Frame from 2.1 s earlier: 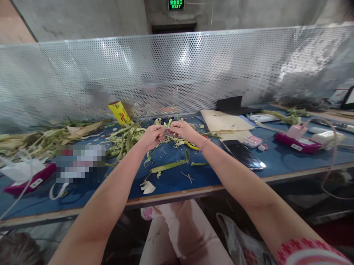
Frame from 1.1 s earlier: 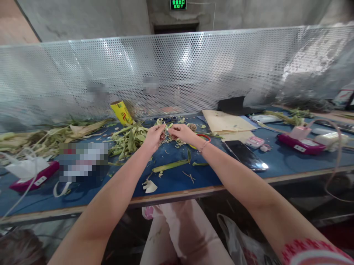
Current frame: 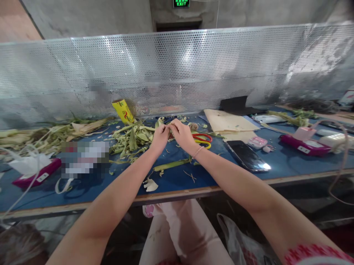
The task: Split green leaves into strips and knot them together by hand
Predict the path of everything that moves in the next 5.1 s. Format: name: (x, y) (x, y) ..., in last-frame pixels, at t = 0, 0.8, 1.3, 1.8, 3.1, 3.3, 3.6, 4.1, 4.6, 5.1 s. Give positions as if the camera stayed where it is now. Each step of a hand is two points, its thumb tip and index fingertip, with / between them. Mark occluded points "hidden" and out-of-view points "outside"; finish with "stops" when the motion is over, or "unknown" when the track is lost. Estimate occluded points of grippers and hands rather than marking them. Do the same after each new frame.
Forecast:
left hand: (171, 126)/(170, 131) (166, 120)/(164, 126) (164, 118)/(160, 125) (167, 120)/(164, 126) (168, 125)/(169, 131) (167, 126)/(168, 131) (167, 126)/(167, 131) (173, 127)/(174, 133) (169, 124)/(169, 133) (168, 125)/(167, 131)
right hand: (170, 126)/(171, 130) (170, 119)/(172, 124) (164, 130)/(171, 132) (168, 132)/(171, 135) (171, 126)/(172, 129) (170, 126)/(171, 130) (169, 126)/(170, 131) (178, 121)/(182, 127) (172, 129)/(176, 131) (171, 132)/(173, 135)

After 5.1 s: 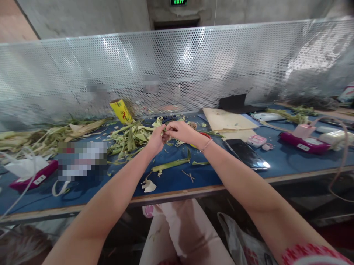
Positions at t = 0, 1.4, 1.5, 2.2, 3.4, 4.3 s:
small knotted green leaf strip: (165, 132) (167, 132) (167, 132) (166, 128) (166, 131) (164, 125)
right hand: (168, 132)/(171, 135) (169, 135)/(171, 134) (170, 133)/(171, 134) (170, 129)/(169, 132) (167, 128)/(171, 132) (169, 125)/(173, 124)

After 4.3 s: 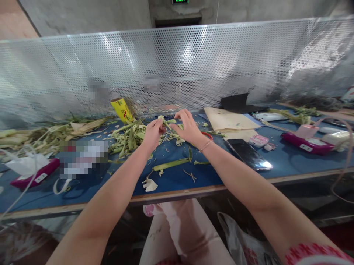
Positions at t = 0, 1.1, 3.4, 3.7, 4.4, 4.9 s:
small knotted green leaf strip: (165, 124) (165, 122) (159, 128) (159, 127) (161, 124) (166, 129)
left hand: (163, 118)/(161, 127) (164, 117)/(160, 125) (154, 124)/(157, 124) (155, 124)/(157, 123) (160, 124)/(157, 125) (166, 127)/(163, 127)
right hand: (171, 124)/(174, 123) (168, 128)/(169, 132) unknown

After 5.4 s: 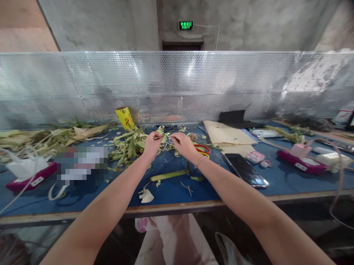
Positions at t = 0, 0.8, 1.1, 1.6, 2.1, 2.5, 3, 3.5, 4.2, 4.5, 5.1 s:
small knotted green leaf strip: (165, 138) (167, 136) (165, 137) (168, 138) (170, 138) (169, 138) (170, 139) (170, 139) (170, 134) stops
left hand: (165, 137)/(162, 137) (165, 136)/(166, 137) (163, 135)/(162, 139) (168, 143)/(170, 139) (173, 140)/(170, 141) (171, 139)/(168, 142) (171, 139)/(169, 142) (173, 141)/(171, 142) (169, 136)/(167, 140) (169, 138)/(168, 141) (172, 139)/(171, 143)

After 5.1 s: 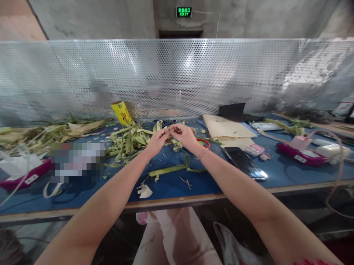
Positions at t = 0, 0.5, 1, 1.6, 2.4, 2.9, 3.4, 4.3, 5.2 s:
left hand: (170, 134)/(169, 138) (170, 135)/(168, 140) (170, 135)/(169, 139) (171, 139)/(170, 136) (168, 132)/(166, 130) (170, 132)/(169, 131) stops
right hand: (170, 132)/(168, 130) (170, 129)/(167, 130) (169, 132)/(170, 130) (169, 132)/(169, 132) (173, 128)/(175, 129) (174, 126)/(175, 128) (173, 127)/(175, 129) (173, 126)/(174, 128) (172, 129)/(173, 131)

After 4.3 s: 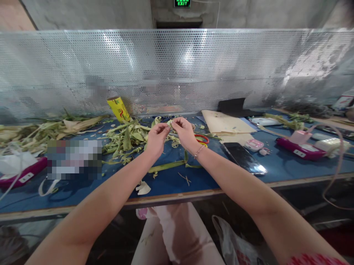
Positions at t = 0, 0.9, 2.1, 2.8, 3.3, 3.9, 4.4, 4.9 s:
small knotted green leaf strip: (169, 124) (169, 127) (166, 127) (162, 127) (165, 128) (167, 128) (165, 126) (161, 125)
left hand: (170, 128)/(167, 126) (169, 127)/(168, 126) (164, 128)/(166, 129) (158, 126)/(158, 128) (162, 129)/(162, 129) (163, 129)/(163, 129) (160, 127)/(161, 128) (160, 128)/(159, 129)
right hand: (171, 122)/(172, 123) (170, 125)/(171, 127) (169, 127)/(165, 125) (165, 130)/(160, 126) (166, 124)/(166, 127) (168, 122)/(168, 126) (168, 121)/(168, 123) (167, 128)/(164, 126)

